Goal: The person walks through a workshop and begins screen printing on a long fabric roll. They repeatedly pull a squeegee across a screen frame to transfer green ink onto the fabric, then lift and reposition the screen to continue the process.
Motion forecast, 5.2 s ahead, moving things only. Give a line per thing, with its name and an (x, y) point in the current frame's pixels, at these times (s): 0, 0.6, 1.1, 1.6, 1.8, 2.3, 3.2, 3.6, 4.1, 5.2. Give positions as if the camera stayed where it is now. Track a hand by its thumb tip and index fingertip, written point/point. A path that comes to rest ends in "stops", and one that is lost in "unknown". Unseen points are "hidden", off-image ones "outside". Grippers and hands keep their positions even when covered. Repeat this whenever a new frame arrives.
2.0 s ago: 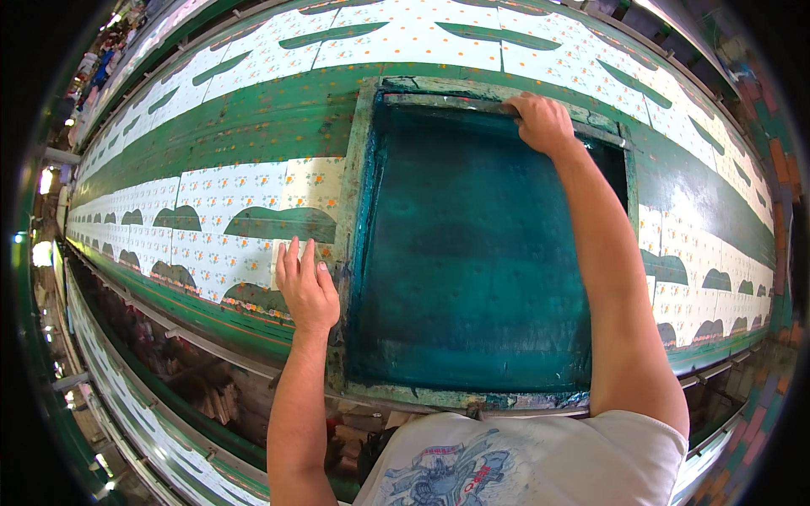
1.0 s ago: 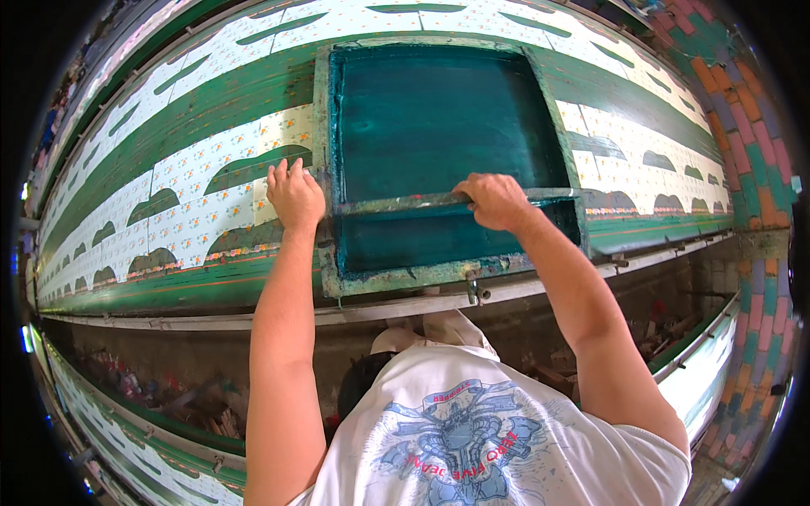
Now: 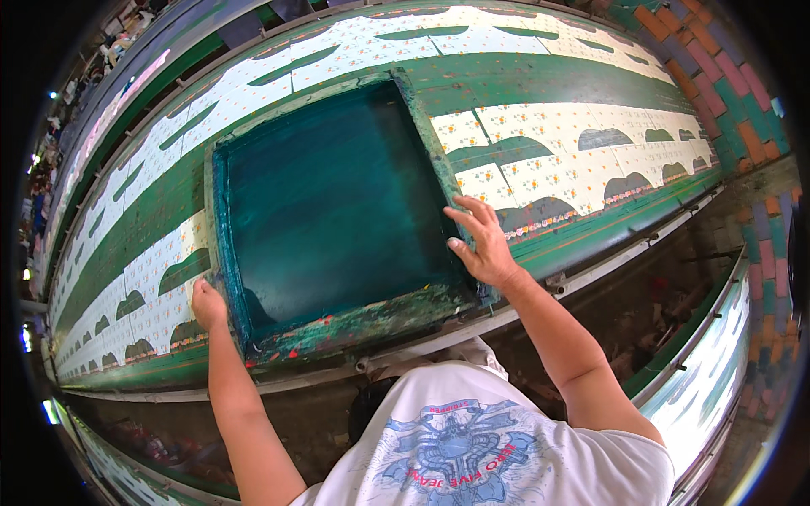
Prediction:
green screen printing frame: (335, 215) (333, 214) (342, 210) (388, 159) (460, 157) (566, 146) (582, 149) stops
paint-stained squeegee: (361, 325) (361, 330) (370, 333) (434, 278) (514, 259) (623, 224) (642, 223) (641, 219) (631, 208) (575, 114)
left hand: (202, 280)/(202, 277) (201, 290)/(204, 298) (201, 285)/(206, 292) (194, 231)/(215, 236) (253, 202)/(279, 209) (463, 158)/(461, 169) (521, 169)/(515, 179) (517, 167)/(516, 188) (526, 163)/(508, 183) (532, 167)/(522, 186)
right hand: (446, 244)/(445, 212) (488, 202)/(476, 188) (485, 192)/(467, 182) (546, 119)/(526, 115) (600, 129)/(580, 123) (651, 144)/(637, 140) (662, 150)/(650, 146) (655, 231)/(650, 218) (641, 209)/(632, 201) (583, 117)/(572, 110)

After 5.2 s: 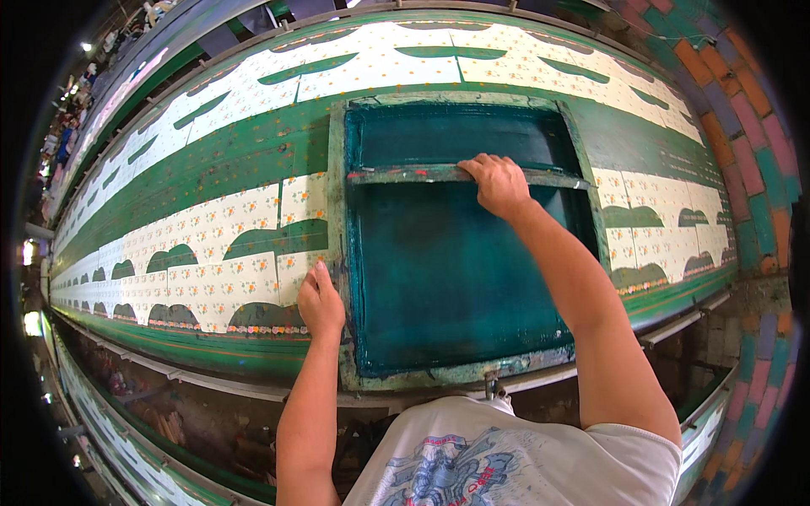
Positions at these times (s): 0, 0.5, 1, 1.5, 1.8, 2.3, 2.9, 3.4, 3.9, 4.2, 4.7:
green screen printing frame: (468, 234) (468, 234) (468, 234) (468, 234) (468, 234) (468, 234) (479, 228) (474, 227) (494, 221) (548, 210) (651, 222)
paint-stained squeegee: (468, 173) (452, 111) (458, 115) (474, 225) (482, 302) (487, 347) (489, 349) (487, 357) (489, 353) (549, 333) (660, 306)
left hand: (317, 261)/(326, 272) (311, 270)/(320, 284) (311, 268)/(320, 281) (317, 260)/(321, 274) (319, 251)/(325, 261) (314, 246)/(315, 245) (294, 259)/(290, 268) (292, 266)/(289, 272) (278, 256)/(284, 269) (297, 226)/(314, 237) (543, 210)/(535, 222)
right hand: (482, 178)/(464, 167) (471, 116)/(453, 108) (476, 120)/(459, 114) (490, 235)/(475, 220) (495, 311)/(481, 296) (478, 369)/(479, 338) (599, 267)/(600, 241) (623, 252)/(609, 238) (634, 247)/(618, 231) (667, 222)/(651, 208) (710, 230)/(700, 219)

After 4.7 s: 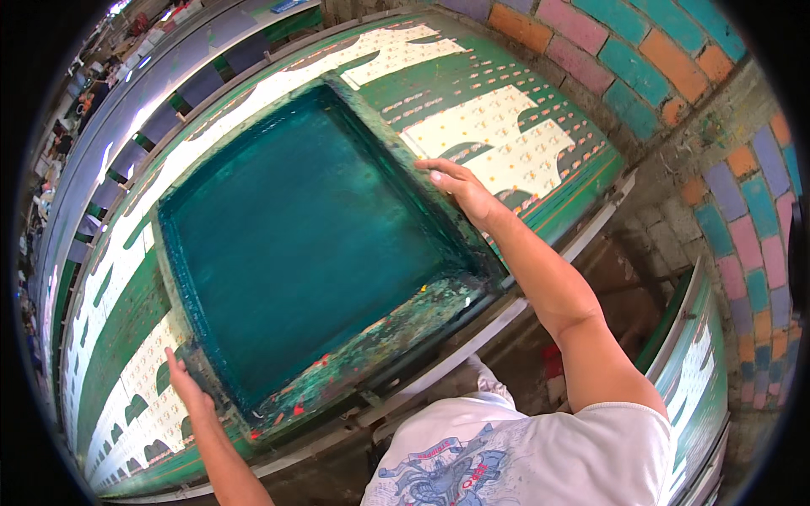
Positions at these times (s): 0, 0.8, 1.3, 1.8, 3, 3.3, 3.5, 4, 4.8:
green screen printing frame: (310, 250) (401, 183) (419, 187) (416, 195) stops
paint-stained squeegee: (371, 350) (483, 277) (484, 282) (486, 262) (410, 170) (372, 129) (359, 117) (358, 111) (448, 214)
left hand: (167, 349)/(190, 345) (258, 299)/(272, 292) (284, 281)/(298, 279) (299, 271)/(321, 292) (307, 272)/(304, 277) (305, 281)/(299, 283) (308, 285)/(300, 287) (309, 289)/(298, 288) (298, 264)/(307, 274)
right hand: (430, 176)/(415, 169) (534, 134)/(515, 132) (531, 165)/(525, 144) (517, 258)/(501, 249) (424, 170)/(404, 168) (383, 129)/(367, 128) (372, 116)/(356, 116) (372, 106)/(355, 108) (463, 208)/(445, 207)

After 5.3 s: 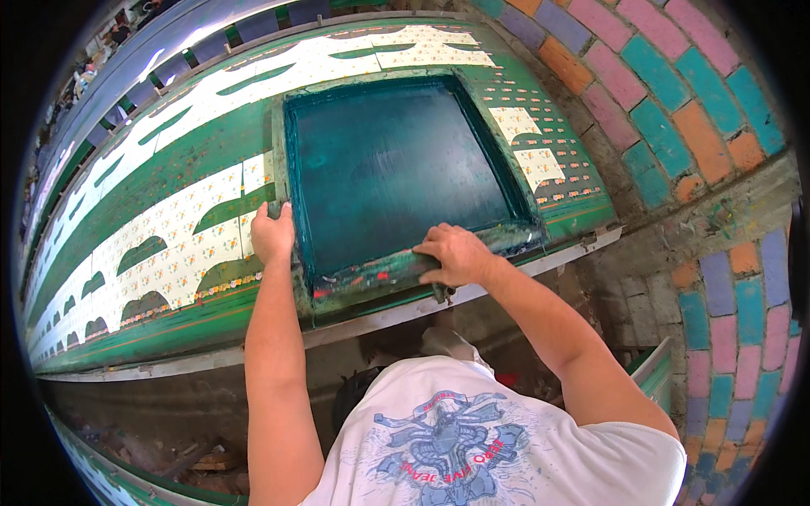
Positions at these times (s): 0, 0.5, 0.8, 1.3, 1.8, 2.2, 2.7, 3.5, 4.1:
green screen printing frame: (395, 177) (399, 179) (400, 177) (400, 172) (414, 174) (460, 178) (474, 220) (588, 234) (610, 231)
paint-stained squeegee: (424, 259) (432, 264) (436, 267) (436, 265) (466, 263) (541, 260) (560, 284) (641, 252) (646, 230)
left hand: (285, 205)/(266, 206) (274, 212)/(256, 225) (269, 219)/(255, 234) (275, 218)/(265, 236) (274, 209)/(277, 235) (353, 245)/(348, 271) (407, 348)/(413, 350) (616, 380)/(608, 377) (645, 385)/(626, 376)
right hand: (425, 276)/(420, 250) (513, 199)/(510, 172) (541, 186)/(526, 174) (567, 174)/(540, 165) (589, 151)/(560, 140) (600, 138)/(575, 130) (598, 131)/(576, 128) (609, 116)/(593, 120) (609, 125)/(596, 130)

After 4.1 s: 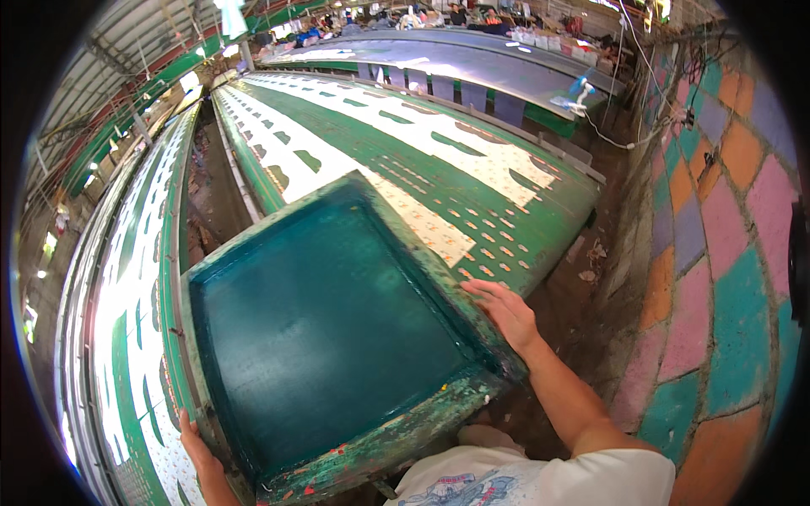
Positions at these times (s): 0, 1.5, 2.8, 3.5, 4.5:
green screen printing frame: (329, 339) (497, 208) (538, 159) (529, 147) (496, 141)
paint-stained squeegee: (386, 443) (578, 255) (602, 180) (584, 149) (538, 134)
left hand: (181, 409)/(206, 412) (373, 336)/(391, 341) (549, 262)/(542, 266) (596, 223)/(580, 238) (605, 168)/(593, 195)
right hand: (503, 291)/(473, 281) (581, 156)/(560, 160) (575, 111)/(559, 116) (536, 98)/(524, 106) (474, 101)/(466, 110)

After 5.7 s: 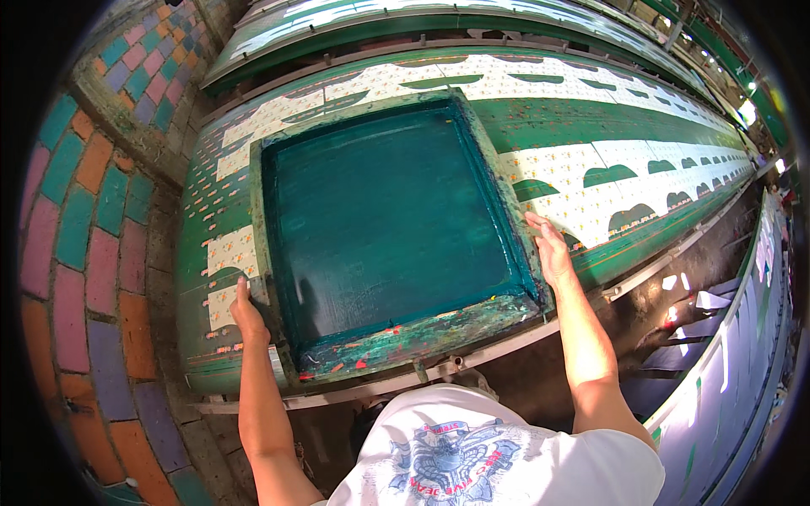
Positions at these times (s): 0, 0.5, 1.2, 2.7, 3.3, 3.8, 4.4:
paint-stained squeegee: (418, 338) (420, 337) (421, 336) (390, 215) (383, 189) (377, 159) (396, 225)
left hand: (239, 278)/(253, 281) (247, 277)/(263, 280) (267, 274)/(277, 293) (278, 290)/(265, 276) (274, 295)/(263, 281) (272, 295)/(263, 282) (274, 289)/(265, 277)
right hand: (542, 224)/(526, 213) (548, 222)/(530, 212) (455, 347)/(440, 326) (407, 217)/(388, 209) (398, 188)/(380, 182) (393, 159)/(378, 156) (411, 227)/(396, 222)

